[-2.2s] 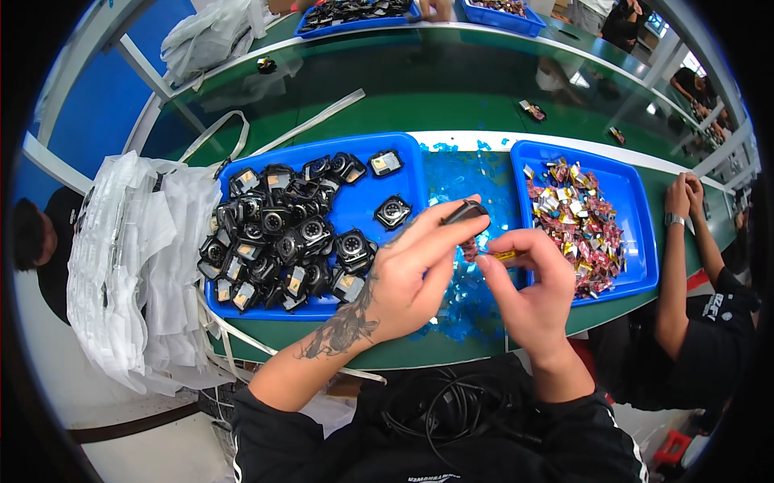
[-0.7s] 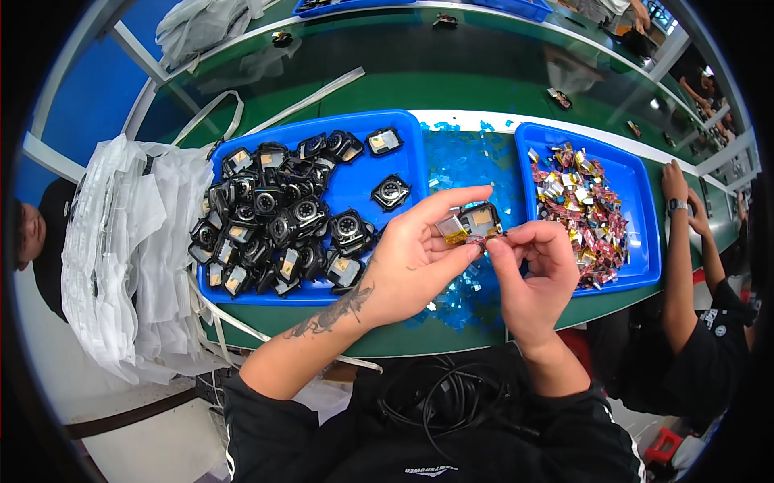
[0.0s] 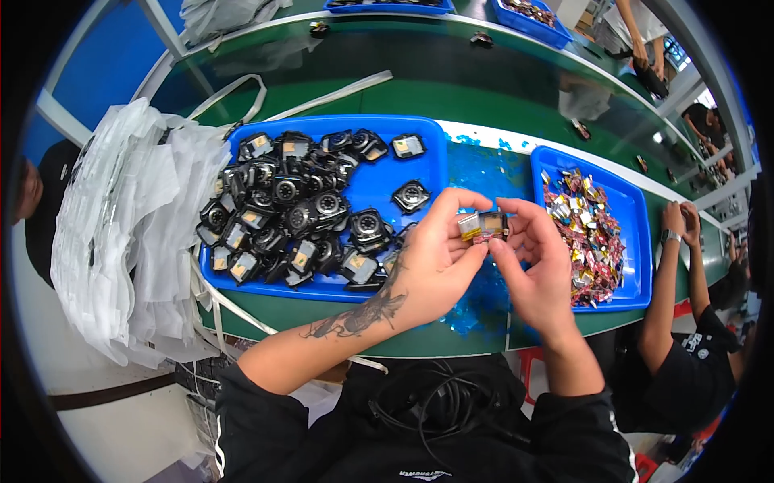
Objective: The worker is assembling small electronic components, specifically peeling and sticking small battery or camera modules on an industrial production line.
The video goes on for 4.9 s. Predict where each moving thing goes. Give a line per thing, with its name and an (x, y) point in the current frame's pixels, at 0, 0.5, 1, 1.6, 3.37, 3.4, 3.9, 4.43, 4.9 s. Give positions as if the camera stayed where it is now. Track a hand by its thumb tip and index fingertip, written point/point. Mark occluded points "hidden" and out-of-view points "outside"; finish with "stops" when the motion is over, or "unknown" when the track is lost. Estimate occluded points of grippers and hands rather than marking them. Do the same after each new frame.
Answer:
black smartwatch case with circuit board: (490, 226) (505, 113) (559, 113) stops
black smartwatch case: hidden hidden (445, 170) (439, 189) (475, 229) (470, 231) (485, 234) (500, 219) (502, 226)
red circuit board with battery: hidden hidden hidden (559, 197) (485, 262) (485, 265) (482, 275) (492, 262) (500, 269)
left hand: (489, 248)/(486, 204) (419, 219)/(413, 192) (425, 172)/(447, 151) (459, 231)/(467, 203) (477, 231)/(483, 193) (473, 233)/(478, 194) (483, 256)/(480, 190) (485, 244)/(499, 199) (486, 253)/(502, 207)
right hand: (494, 245)/(502, 205) (496, 122)/(507, 111) (552, 186)/(556, 174) (559, 194)/(565, 189) (501, 257)/(508, 246) (500, 258)/(507, 247) (495, 253)/(498, 243) (503, 237)/(514, 232) (507, 245)/(511, 237)

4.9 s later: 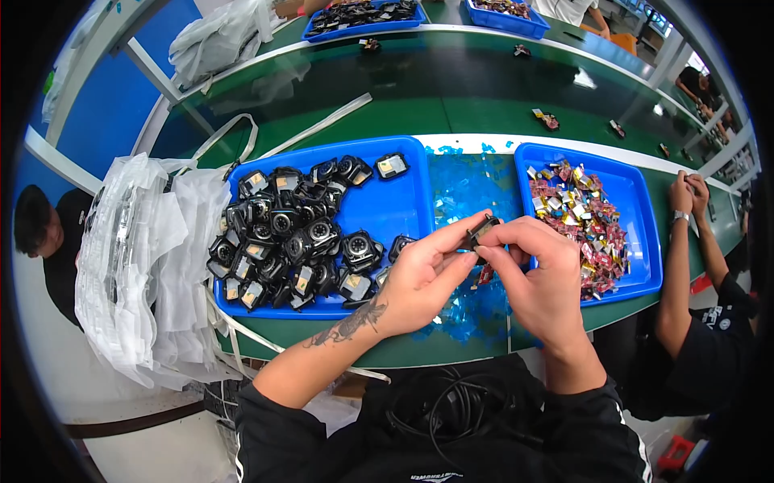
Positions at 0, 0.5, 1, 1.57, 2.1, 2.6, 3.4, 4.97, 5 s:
black smartwatch case: (483, 232) (489, 237) (484, 238) (485, 239) (484, 238) (485, 241) (469, 227) (485, 254) (485, 256)
red circuit board with battery: (485, 274) (486, 279) (487, 279) (489, 278) (487, 279) (484, 285) (469, 266) (491, 263) (490, 264)
left hand: (470, 260)/(482, 212) (474, 264)/(490, 214) (469, 260)/(481, 208) (470, 264)/(478, 216) (471, 265)/(480, 216) (474, 267)/(483, 221) (458, 255)/(487, 234) (482, 275)/(494, 235) (482, 274)/(494, 235)
right hand: (489, 250)/(490, 241) (492, 251)/(513, 247) (488, 252)/(493, 243) (495, 252)/(501, 246) (490, 255)/(499, 252) (489, 254)/(501, 250) (464, 278)/(468, 265) (498, 265)/(517, 239) (497, 264)/(517, 237)

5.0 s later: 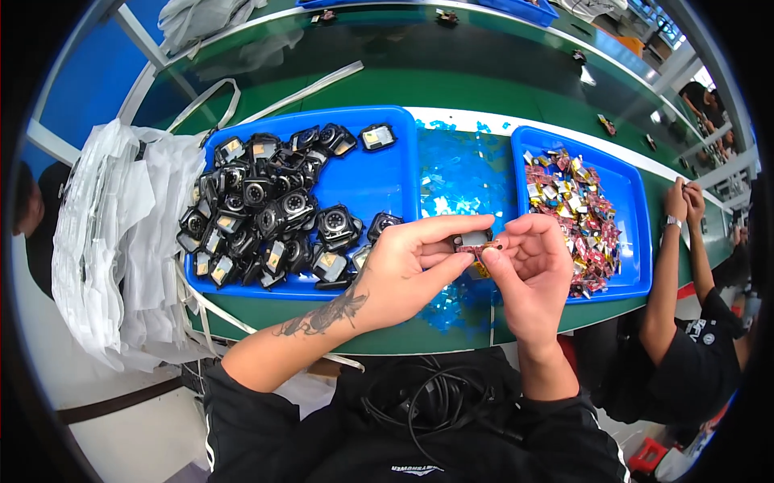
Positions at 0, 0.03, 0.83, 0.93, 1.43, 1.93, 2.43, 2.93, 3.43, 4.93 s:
black smartwatch case: (473, 240) (473, 241) (480, 235) (478, 233) (483, 219) (496, 97) (555, 111) stops
left hand: (468, 263)/(483, 220) (468, 261)/(484, 220) (468, 257)/(488, 217) (467, 254)/(486, 214) (463, 247)/(474, 195) unknown
right hand: (485, 253)/(508, 226) (485, 251)/(509, 224) (482, 249)/(507, 216) (479, 248)/(503, 213) (479, 239)/(494, 199) (493, 94)/(504, 87) outside unknown

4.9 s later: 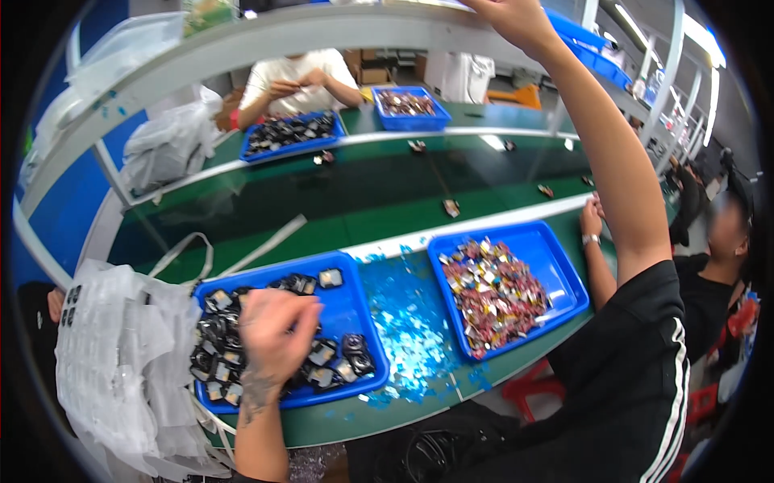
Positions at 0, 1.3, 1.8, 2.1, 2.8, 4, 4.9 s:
black smartwatch case: hidden hidden hidden hidden hidden (325, 285) (400, 304)
right hand: outside (533, 256)/(532, 258) (526, 263)/(522, 264) (532, 257)/(533, 261) (507, 321)/(504, 275) (457, 293)/(452, 288) (433, 297)/(431, 293)

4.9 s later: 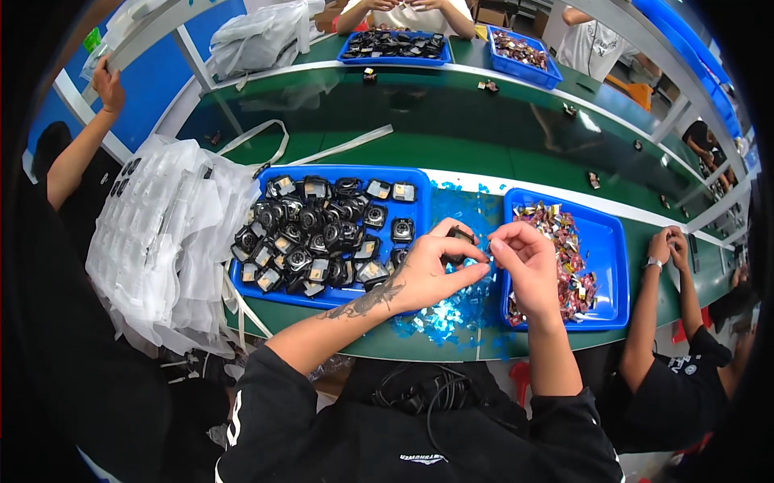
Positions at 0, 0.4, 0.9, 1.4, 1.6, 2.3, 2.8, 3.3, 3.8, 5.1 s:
black smartwatch case: (458, 240) (441, 245) (437, 240) (439, 249) (446, 242) (453, 233) (465, 237) (468, 241) (469, 247) (461, 250)
red circuit board with battery: (491, 260) (472, 262) (468, 261) (463, 279) (471, 270) (467, 257) (471, 273) (470, 278) (479, 279) (474, 269)
left hand: (482, 273)/(482, 263) (468, 273)/(468, 267) (463, 272)/(463, 266) (465, 271)/(465, 272) (460, 262)/(469, 245) (454, 247)/(464, 228) (461, 262)/(472, 234) (457, 256)/(470, 230) (458, 278)/(479, 262) (468, 276)/(476, 243)
right hand: (493, 245)/(493, 240) (477, 255)/(481, 252) (474, 254)/(479, 251) (482, 262)/(475, 241) (490, 259)/(490, 245) (474, 254)/(474, 243) (474, 259)/(478, 252) (479, 267)/(499, 252) (490, 273)/(488, 263) (479, 272)/(495, 254)

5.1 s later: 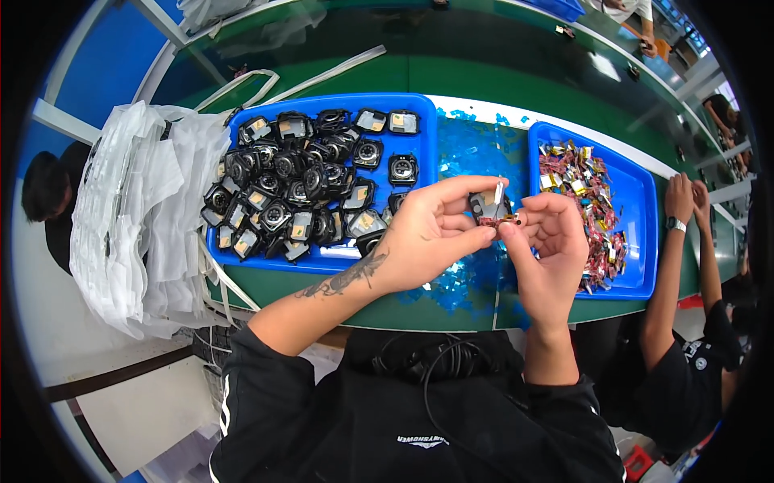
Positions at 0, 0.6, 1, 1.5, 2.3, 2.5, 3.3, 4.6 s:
black smartwatch case: (490, 205) (488, 211) (496, 124) (526, 82) stops
black smartwatch case: hidden hidden hidden (438, 179) (452, 187) (445, 187) (450, 213) (461, 184)
red circuit board with battery: hidden hidden hidden hidden hidden (544, 219) (478, 233) (494, 219)
left hand: (489, 230)/(499, 187) (490, 232)/(501, 188) (432, 173)/(433, 137) (425, 189)/(436, 180) (458, 181)/(457, 161) (469, 210)/(480, 184) (483, 221)/(488, 221) (460, 185)/(471, 156)
right hand: (502, 225)/(524, 203) (501, 224)/(525, 184) (510, 134)/(513, 104) (476, 116)/(469, 123) (616, 171)/(620, 170) (560, 195)/(569, 190) (508, 213)/(502, 183) (510, 223)/(514, 207)

